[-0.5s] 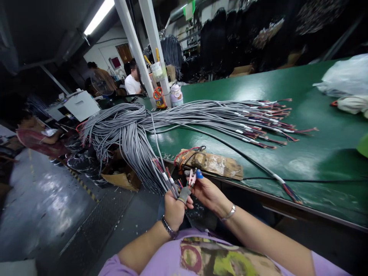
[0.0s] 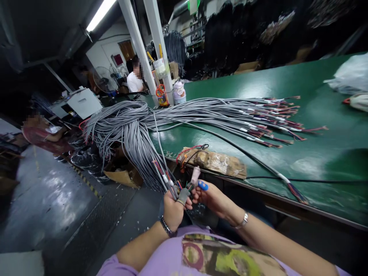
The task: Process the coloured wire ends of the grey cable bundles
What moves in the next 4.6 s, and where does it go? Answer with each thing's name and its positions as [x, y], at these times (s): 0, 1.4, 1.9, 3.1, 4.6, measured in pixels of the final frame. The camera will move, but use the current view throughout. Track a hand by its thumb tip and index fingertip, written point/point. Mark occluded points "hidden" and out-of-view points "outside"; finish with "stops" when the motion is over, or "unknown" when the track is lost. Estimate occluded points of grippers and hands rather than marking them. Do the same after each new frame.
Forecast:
bunch of grey cables with coloured wire ends: [173, 192] [177, 188] [175, 195] [175, 212] [178, 204]
left hand: [186, 188]/[188, 197] [192, 185]/[191, 195] [191, 192]/[196, 196] [180, 221]/[181, 192] [194, 199]/[198, 202]
right hand: [197, 182]/[195, 189] [198, 167]/[192, 173] [209, 175]/[202, 183] [184, 217]/[182, 218] [191, 207]/[186, 194]

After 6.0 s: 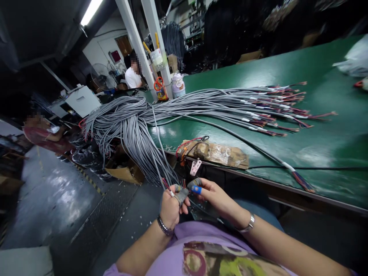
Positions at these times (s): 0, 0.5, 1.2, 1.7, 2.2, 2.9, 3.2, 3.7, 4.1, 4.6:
bunch of grey cables with coloured wire ends: [173, 194] [175, 193] [178, 195] [177, 196] [174, 194] [173, 191] [171, 188] [177, 193] [176, 191] [177, 180]
left hand: [188, 188]/[186, 196] [191, 189]/[189, 198] [197, 192]/[193, 202] [191, 192]/[189, 199] [187, 187]/[187, 194] [186, 184]/[185, 191] [185, 184]/[183, 190] [194, 191]/[190, 200] [194, 192]/[188, 199] [192, 182]/[187, 185]
right hand: [191, 188]/[192, 190] [192, 186]/[195, 191] [192, 189]/[194, 191] [192, 189]/[192, 190] [191, 188]/[194, 191] [189, 183]/[193, 187] [195, 179]/[197, 185] [194, 183]/[197, 187] [200, 174]/[202, 180] [199, 160]/[192, 166]

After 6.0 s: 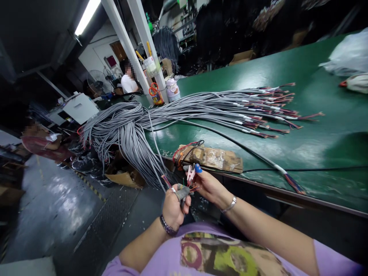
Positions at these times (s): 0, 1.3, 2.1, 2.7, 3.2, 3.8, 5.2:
right hand: [195, 165]/[187, 169] [195, 166]/[188, 171] [194, 168]/[189, 173] [194, 169]/[189, 171] [194, 169]/[188, 172] [196, 181]/[188, 187] [195, 165]/[189, 173]

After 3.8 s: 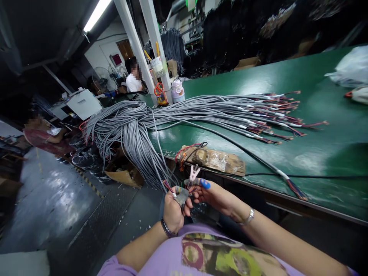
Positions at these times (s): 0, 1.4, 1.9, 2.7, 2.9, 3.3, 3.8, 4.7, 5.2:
bunch of grey cables with coloured wire ends: [174, 195] [179, 187] [177, 194] [174, 192] [175, 190] [178, 188] [179, 191] [179, 196] [183, 197]
left hand: [186, 190]/[185, 196] [192, 183]/[190, 190] [190, 190]/[189, 197] [185, 187]/[185, 193] [187, 186]/[186, 192] [191, 185]/[189, 190] [192, 186]/[189, 193] [193, 191]/[191, 199] [196, 194]/[195, 204]
right hand: [198, 181]/[190, 186] [198, 165]/[191, 173] [200, 185]/[195, 189] [199, 179]/[197, 188] [198, 170]/[193, 179] [201, 167]/[192, 176] [199, 166]/[191, 171] [199, 188]/[198, 190] [192, 189]/[196, 192]

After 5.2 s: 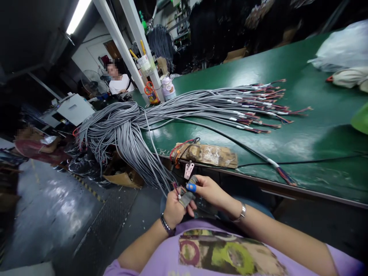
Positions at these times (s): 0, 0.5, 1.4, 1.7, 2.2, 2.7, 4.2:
bunch of grey cables with coloured wire ends: [179, 195] [172, 194] [173, 186] [175, 187] [173, 189] [173, 188] [176, 198]
left hand: [191, 191]/[191, 201] [183, 188]/[186, 195] [187, 183]/[187, 189] [187, 184]/[189, 191] [185, 185]/[186, 190] [185, 183]/[186, 190] [188, 191]/[189, 202]
right hand: [186, 187]/[192, 189] [186, 183]/[188, 188] [192, 164]/[186, 171] [192, 163]/[187, 171] [192, 164]/[187, 173] [193, 163]/[187, 172] [186, 188]/[191, 192]

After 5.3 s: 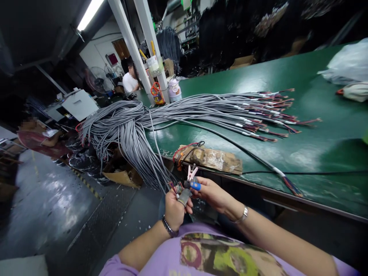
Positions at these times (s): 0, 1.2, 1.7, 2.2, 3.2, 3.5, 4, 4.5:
left hand: [188, 189]/[189, 197] [187, 192]/[189, 200] [188, 186]/[189, 191] [192, 185]/[192, 189] [187, 183]/[187, 189] [183, 186]/[183, 193] [185, 184]/[184, 189] [186, 186]/[185, 192]
right hand: [191, 183]/[191, 188] [187, 186]/[190, 192] [195, 167]/[187, 173] [192, 166]/[188, 172] [194, 166]/[189, 171] stops

